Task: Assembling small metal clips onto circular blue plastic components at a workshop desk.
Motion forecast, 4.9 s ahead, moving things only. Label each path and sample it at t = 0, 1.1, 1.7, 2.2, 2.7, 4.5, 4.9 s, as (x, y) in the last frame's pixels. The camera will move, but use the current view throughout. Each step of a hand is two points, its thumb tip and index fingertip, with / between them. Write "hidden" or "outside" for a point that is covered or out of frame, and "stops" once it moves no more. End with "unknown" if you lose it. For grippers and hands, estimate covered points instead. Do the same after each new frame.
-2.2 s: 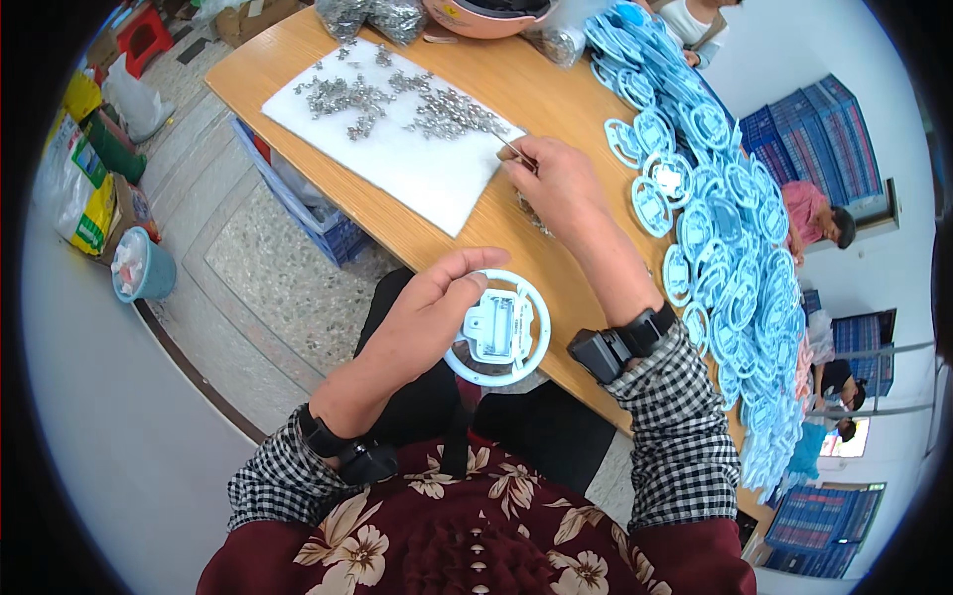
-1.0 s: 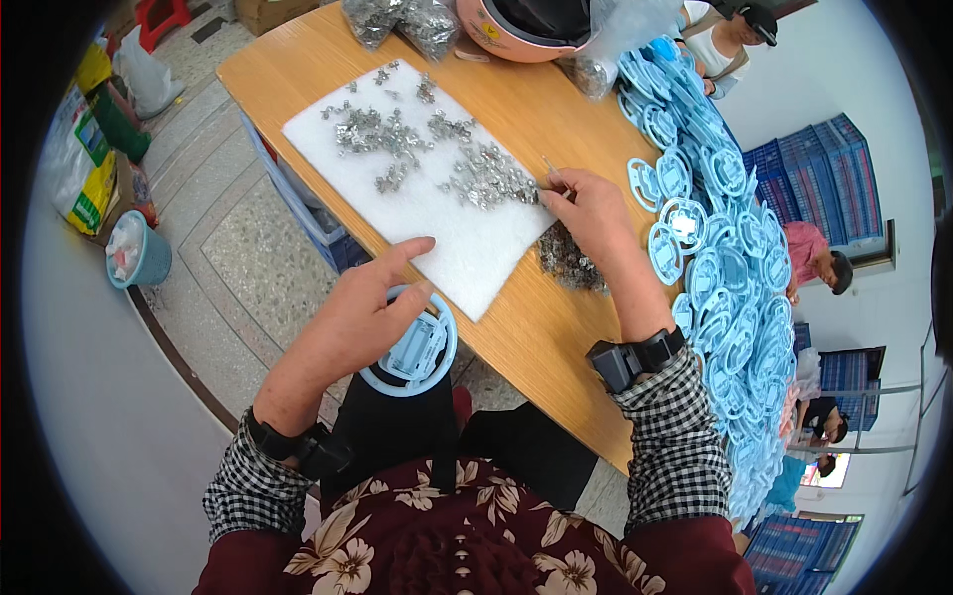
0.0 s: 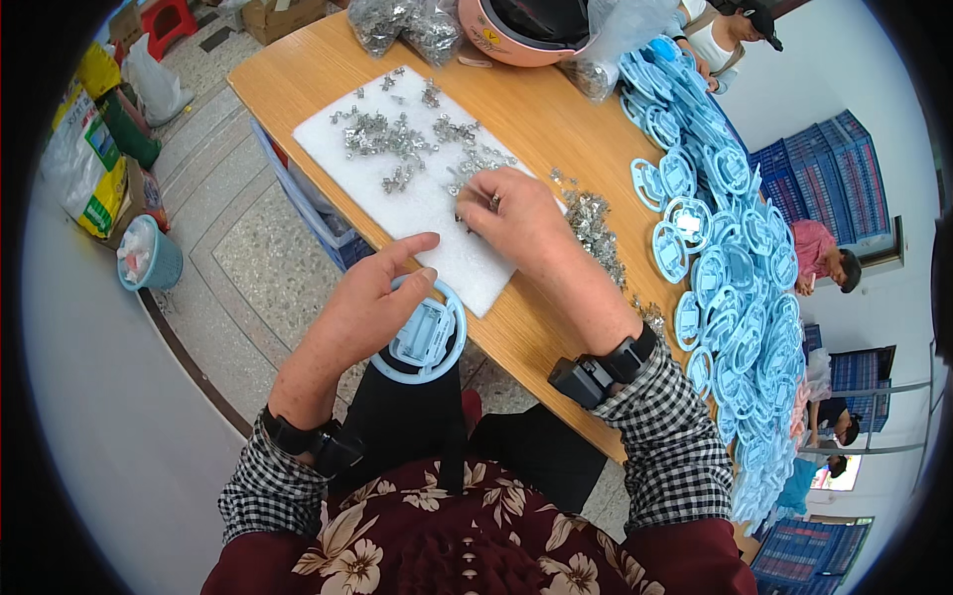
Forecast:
light blue plastic ring component: (418, 330) (426, 345) (497, 368) (515, 378) (552, 410) (565, 410) (568, 411)
small thin screwdriver: hidden (528, 221) (536, 206) (588, 291) (634, 381) (595, 393) (606, 402)
small metal clip: hidden hidden hidden (539, 302) (592, 384) hidden hidden
left hand: (429, 276)/(438, 245) (431, 281)/(449, 277) (510, 302)/(520, 292) (528, 314)/(534, 318) (556, 360)/(574, 353) (571, 365)/(571, 358) (560, 362)/(569, 362)
right hand: (465, 209)/(474, 201) (518, 230)/(526, 221) (516, 229)/(519, 228) (548, 308)/(544, 306) (602, 396)/(603, 390) (607, 417)/(602, 401) (612, 417)/(620, 392)

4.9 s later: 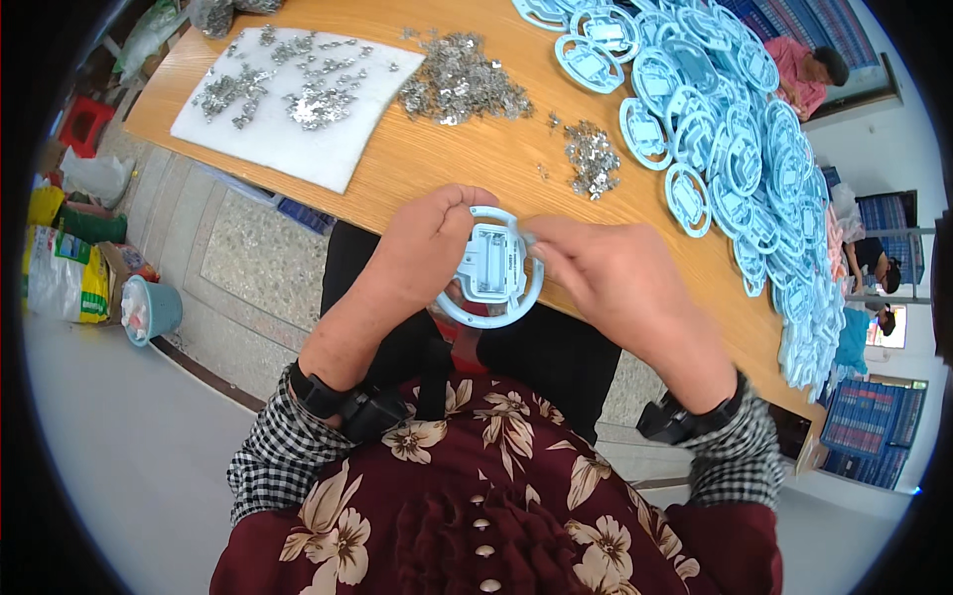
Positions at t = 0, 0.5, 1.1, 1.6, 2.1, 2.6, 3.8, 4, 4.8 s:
light blue plastic ring component: (488, 266) (539, 285) (500, 262) (483, 261) (531, 261) (690, 309) (730, 311) stops
light blue plastic ring component: (686, 199) (686, 199) (686, 199) (686, 199) (686, 199) (686, 199) (710, 229) (660, 280) (547, 241)
small thin screwdriver: (524, 238) (580, 216) (556, 228) (620, 235) (673, 242) (751, 313) (722, 275) (718, 270) (658, 234)
left hand: (462, 211)/(485, 212) (496, 259)/(523, 229) (507, 239)/(523, 210) (489, 231)/(523, 215) (537, 223)/(586, 227) (662, 288)/(663, 270) (692, 215)/(688, 221) (641, 269)/(648, 275) (550, 182)/(566, 191)
right hand: (541, 257)/(540, 220) (579, 231)/(551, 230) (523, 244)/(529, 234) (659, 228)/(663, 214) (656, 250)/(638, 250) (720, 308)/(716, 312) (735, 277)/(728, 266) (707, 261)/(698, 252) (644, 232)/(625, 240)

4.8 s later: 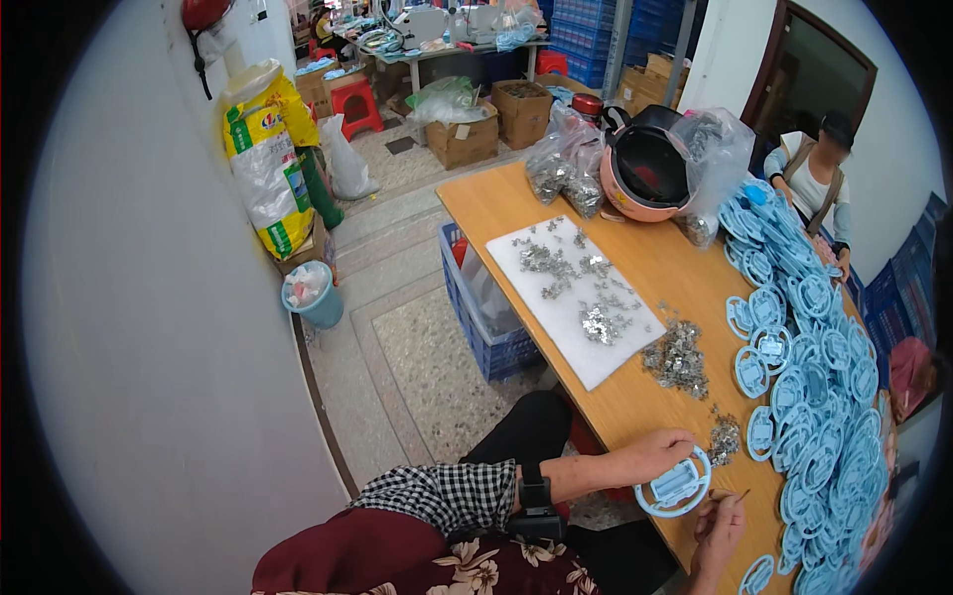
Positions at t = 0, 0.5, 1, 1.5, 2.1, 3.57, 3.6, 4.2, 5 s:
light blue plastic ring component: (673, 480) (653, 491) (641, 500) (644, 499) (650, 492) (667, 483) (666, 487) (671, 485) (659, 488)
small thin screwdriver: (737, 501) (739, 459) (737, 419) (728, 394) (727, 469) (708, 515) (710, 515) (721, 503) (695, 496)
small metal clip: hidden hidden hidden hidden (697, 460) (672, 514) (673, 514) (698, 482) hidden
left hand: (694, 446)/(698, 455) (674, 467)/(676, 463) (665, 481)/(664, 485) (667, 476)/(668, 482) (684, 457)/(680, 461) (680, 481)/(693, 452) (676, 494)/(692, 463) (687, 492)/(686, 462) (676, 484)/(675, 464)
right hand: (729, 497)/(715, 500) (756, 480)/(739, 489) (733, 422)/(735, 419) (725, 408)/(727, 403) (708, 464)/(708, 468) (685, 516)/(683, 515) (683, 519)/(682, 517) (700, 493)/(700, 491) (685, 494)/(690, 491)

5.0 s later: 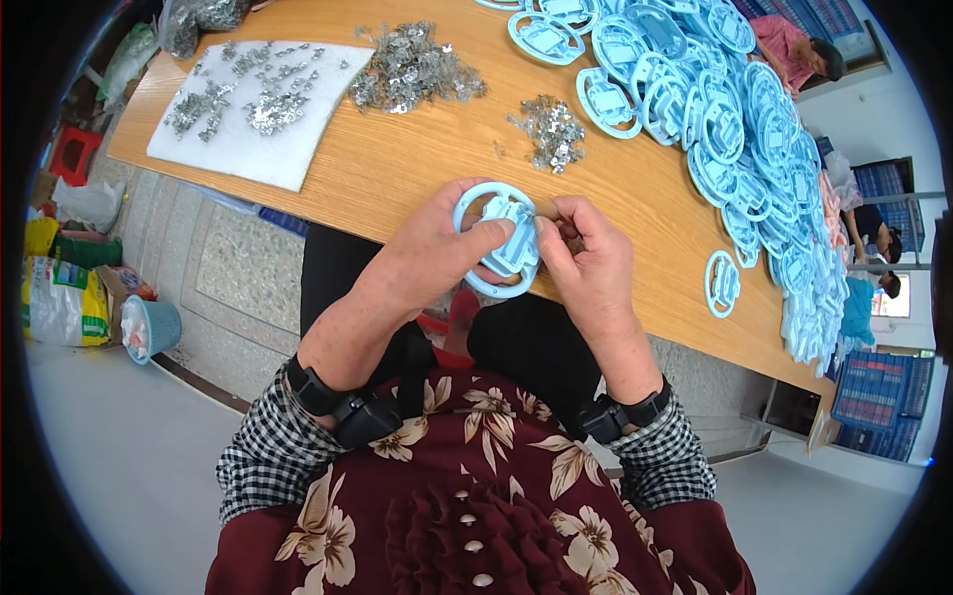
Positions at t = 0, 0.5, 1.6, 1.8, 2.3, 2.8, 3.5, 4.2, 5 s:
light blue plastic ring component: (497, 239) (500, 242) (504, 243) (507, 258) (521, 257) (504, 219) (484, 230) (453, 209) (459, 216)
small thin screwdriver: (557, 223) (539, 241) (597, 218) (595, 221) (598, 216) (584, 182) (514, 219) (547, 208) hidden
left hand: (509, 226)/(498, 197) (516, 227)/(505, 198) (498, 221)/(500, 187) (504, 224)/(509, 179) (497, 225)/(509, 181) (458, 178)/(487, 175) (472, 207)/(460, 180) (459, 180)/(489, 178) (479, 194)/(519, 183)
right hand: (540, 228)/(544, 220) (553, 245)/(539, 219) (559, 220)/(534, 236) (557, 224)/(533, 238) (558, 216)/(531, 226) (585, 199)/(564, 188) (527, 240)/(518, 210) (555, 231)/(549, 197) (479, 292)/(484, 227)

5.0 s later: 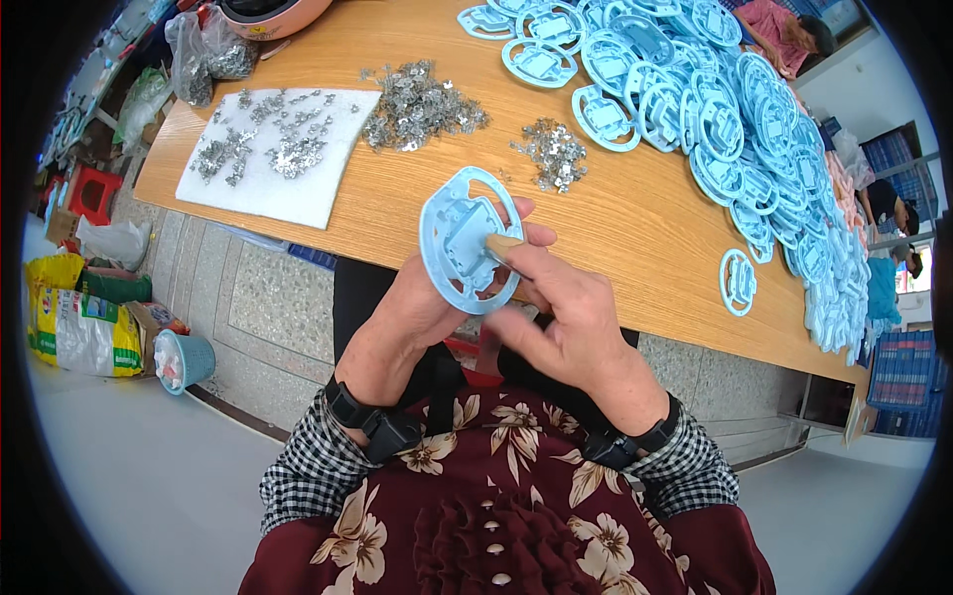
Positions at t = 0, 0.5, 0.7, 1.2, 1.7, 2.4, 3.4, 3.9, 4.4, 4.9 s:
light blue plastic ring component: (471, 241) (519, 292) (483, 280) (445, 252) (452, 259) (451, 256) (461, 254) (462, 253) (486, 273) (447, 246)
small thin screwdriver: hidden hidden hidden (483, 137) (418, 148) (474, 161) (472, 207) (500, 204) (539, 210) (541, 203)
left hand: (485, 219)/(525, 205) (488, 243)/(500, 205) (480, 242)/(490, 233) (413, 199)/(433, 196) (429, 206)/(448, 207) (436, 188)/(447, 197) (431, 197)/(444, 197) (434, 197)/(445, 199) (458, 236)/(475, 209) (450, 209)/(488, 218)
right hand: (494, 309)/(493, 249) (563, 292)/(550, 298) (539, 250)/(538, 245) (490, 146)/(486, 142) (433, 150)/(428, 139) (463, 187)/(476, 184) (485, 224)/(494, 212) (491, 218)/(498, 206) (512, 224)/(502, 242) (492, 223)/(489, 204)

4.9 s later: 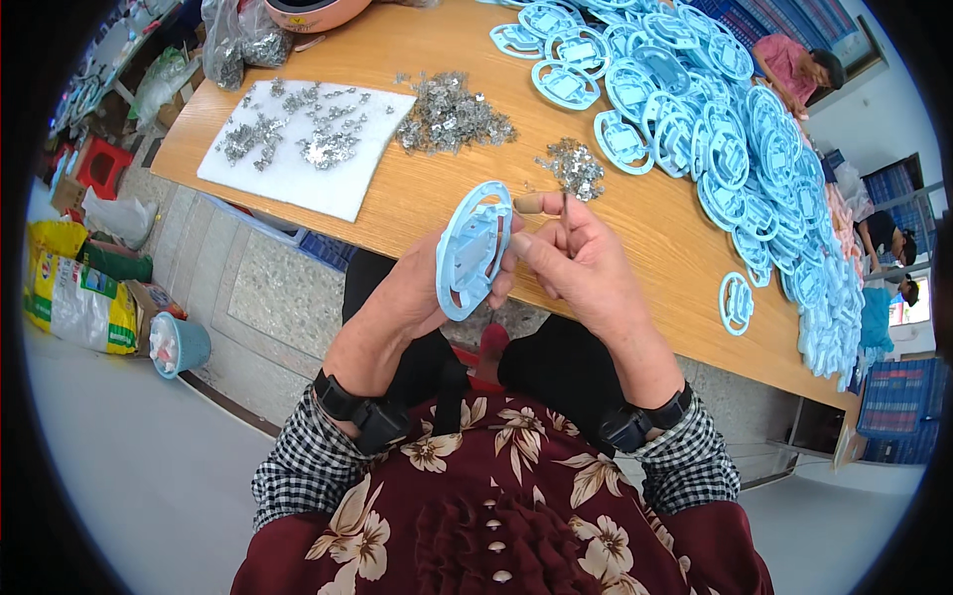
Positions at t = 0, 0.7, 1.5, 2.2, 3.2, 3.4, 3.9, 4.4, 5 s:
light blue plastic ring component: (475, 250) (470, 250) (570, 303) (431, 261) (397, 275) (391, 279) (439, 299) (485, 270) (492, 270)
small thin screwdriver: (566, 217) (560, 213) (627, 252) (488, 159) (395, 151) (378, 150) (467, 169) (551, 220) (521, 223)
small metal clip: hidden hidden hidden hidden hidden hidden (444, 210) (528, 263) hidden
left hand: (481, 215)/(514, 227) (476, 220)/(524, 241) (559, 269)/(584, 273) (393, 216)/(421, 203) (363, 217)/(395, 217) (359, 202)/(394, 218) (425, 214)/(456, 235) (455, 221)/(482, 215) (469, 223)/(482, 220)
right hand: (521, 232)/(516, 215) (518, 244)/(526, 237) (582, 281)/(578, 250) (464, 175)/(468, 168) (374, 152)/(380, 143) (390, 169)/(399, 156) (455, 205)/(461, 214) (536, 259)/(536, 268) (511, 241)/(513, 226)

